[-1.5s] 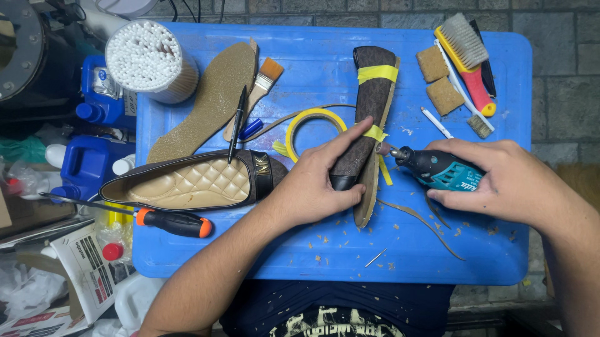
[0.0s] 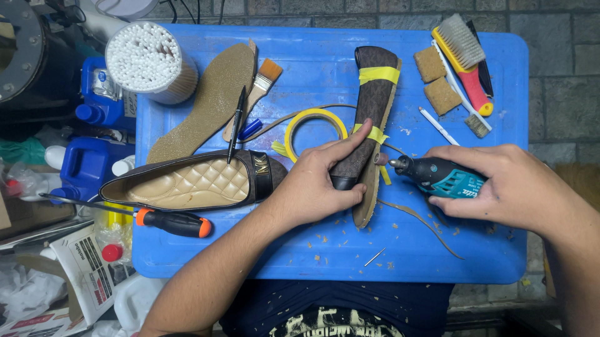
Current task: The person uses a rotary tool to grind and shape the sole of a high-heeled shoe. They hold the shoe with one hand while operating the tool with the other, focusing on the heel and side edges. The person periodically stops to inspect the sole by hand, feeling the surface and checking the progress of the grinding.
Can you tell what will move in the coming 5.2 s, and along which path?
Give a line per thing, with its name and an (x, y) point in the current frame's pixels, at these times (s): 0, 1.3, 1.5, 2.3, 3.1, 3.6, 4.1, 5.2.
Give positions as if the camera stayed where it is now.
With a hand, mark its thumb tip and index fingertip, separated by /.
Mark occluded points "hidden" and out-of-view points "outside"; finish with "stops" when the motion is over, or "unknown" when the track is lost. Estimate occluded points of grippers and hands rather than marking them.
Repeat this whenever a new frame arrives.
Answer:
teal and black rotary tool: (450, 179) (450, 185) (450, 183) (447, 181) (445, 189) (445, 193) (445, 189) (444, 196)
right hand: (429, 207)/(426, 158) (428, 211)/(426, 164) (430, 210)/(426, 160) (429, 209)/(423, 160) (428, 216)/(422, 169) (429, 219)/(417, 174) (427, 215)/(418, 166) (430, 221)/(418, 174)

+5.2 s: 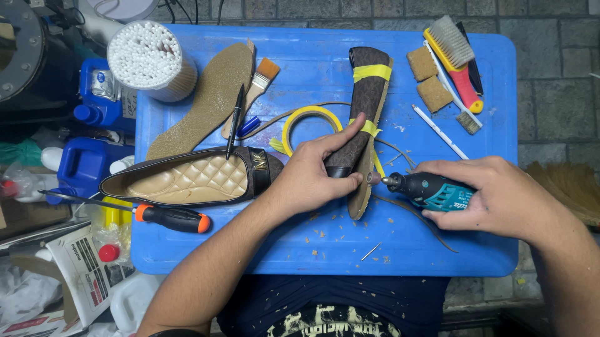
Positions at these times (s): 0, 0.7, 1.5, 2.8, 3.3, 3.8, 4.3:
teal and black rotary tool: (442, 194) (440, 197) (440, 198) (438, 206) (437, 207) (445, 178) (441, 164)
right hand: (428, 218)/(416, 172) (427, 222)/(416, 179) (426, 222)/(415, 180) (424, 230)/(412, 184) (418, 231)/(407, 186) (425, 203)/(421, 159) (419, 189)/(421, 148)

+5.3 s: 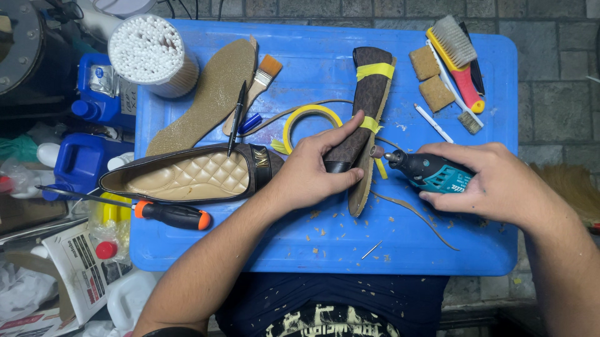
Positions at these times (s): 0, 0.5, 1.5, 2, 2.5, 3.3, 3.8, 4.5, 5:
brown shoe with yellow tape bands: (365, 125) (364, 125) (365, 126) (365, 125) (366, 120) (375, 112) stops
teal and black rotary tool: (442, 174) (442, 178) (441, 192) (439, 206) (459, 198) (454, 193) (450, 202) (449, 207) (450, 199)
left hand: (359, 176)/(362, 112) (359, 176)/(362, 112) (360, 175)/(362, 111) (360, 176)/(363, 111) (362, 174)/(378, 144) (367, 177)/(385, 164) stops
right hand: (421, 201)/(414, 155) (420, 203)/(415, 156) (421, 216)/(412, 170) (420, 229)/(410, 183) (440, 223)/(435, 177) (434, 216)/(429, 171) (432, 224)/(424, 177) (431, 230)/(420, 183) (430, 223)/(424, 175)

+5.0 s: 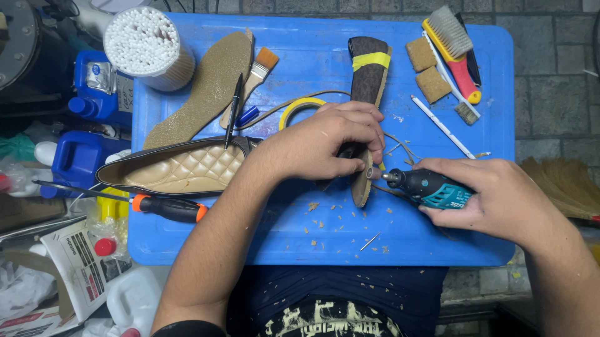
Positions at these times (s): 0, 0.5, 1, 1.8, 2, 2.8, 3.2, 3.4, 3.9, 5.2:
brown shoe with yellow tape bands: (366, 103) (365, 102) (359, 112) (358, 102) (359, 101) (355, 106) (379, 118) (396, 115) (403, 126) (332, 73)
teal and black rotary tool: (441, 190) (436, 209) (454, 211) (439, 191) (437, 197) (488, 169) (469, 109) (441, 107) (482, 103) (401, 109)
left hand: (361, 167)/(372, 156) (359, 168)/(372, 156) (351, 192)/(363, 179) (359, 185)/(368, 169) (358, 185)/(368, 169) (344, 175)/(368, 163) (434, 201)/(401, 168) (436, 203)/(410, 161) (433, 208)/(400, 157) (300, 120)/(325, 97)
right hand: (422, 215)/(415, 167) (423, 232)/(410, 184) (441, 229)/(429, 186) (427, 211)/(418, 166) (428, 218)/(414, 172) (464, 189)/(475, 139) (480, 69)/(465, 73) (459, 64)/(435, 75) (462, 96)/(480, 72) (384, 124)/(398, 78)

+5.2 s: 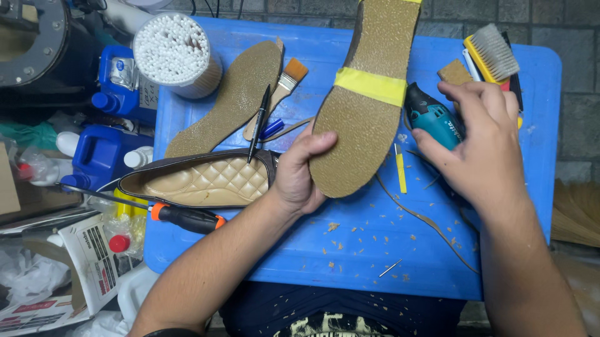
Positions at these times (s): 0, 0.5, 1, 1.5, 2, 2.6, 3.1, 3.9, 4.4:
brown shoe with yellow tape bands: (369, 86) (368, 95) (369, 106) (372, 107) (373, 106) (380, 104) (397, 101) (414, 116) (397, 109)
teal and black rotary tool: (442, 133) (460, 144) stops
left hand: (331, 134)/(357, 108) (380, 169)/(344, 96) (381, 183)/(349, 108) (380, 180)/(352, 106) (382, 180)/(355, 106) (387, 177)/(356, 102) (381, 179)/(360, 109) (408, 216)/(406, 155) (398, 205)/(393, 144)
right hand: (418, 142)/(438, 95) (384, 182)/(400, 118) (376, 204)/(393, 133) (400, 206)/(398, 132) (400, 202)/(397, 129) (395, 192)/(406, 117) (393, 182)/(422, 114) (453, 163)/(442, 106) (438, 172)/(429, 137)

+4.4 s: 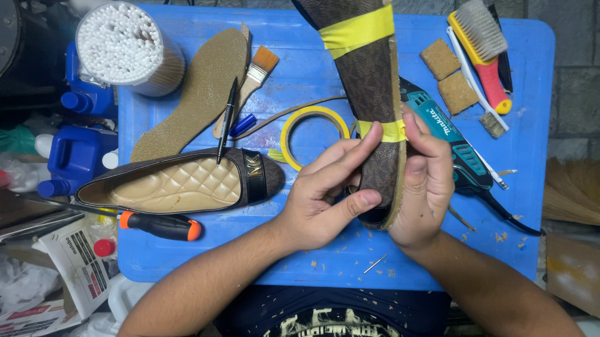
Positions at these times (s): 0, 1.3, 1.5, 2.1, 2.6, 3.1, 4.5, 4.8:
brown shoe with yellow tape bands: (372, 95) (346, 97) (348, 96) (367, 89) (362, 86) (366, 90) (375, 92) (364, 93)
left hand: (376, 203)/(369, 135) (334, 166)/(317, 103) (324, 159)/(316, 99) (336, 153)/(325, 74) (362, 207)/(348, 126) (364, 214)/(353, 133) (381, 219)/(359, 161) (383, 215)/(361, 156)
right hand: (418, 166)/(411, 125) (364, 179)/(392, 102) (350, 211)/(395, 103) (369, 199)/(412, 102) (379, 197)/(396, 129) (386, 205)/(400, 140) (422, 149)/(414, 138) (426, 147)/(399, 136)

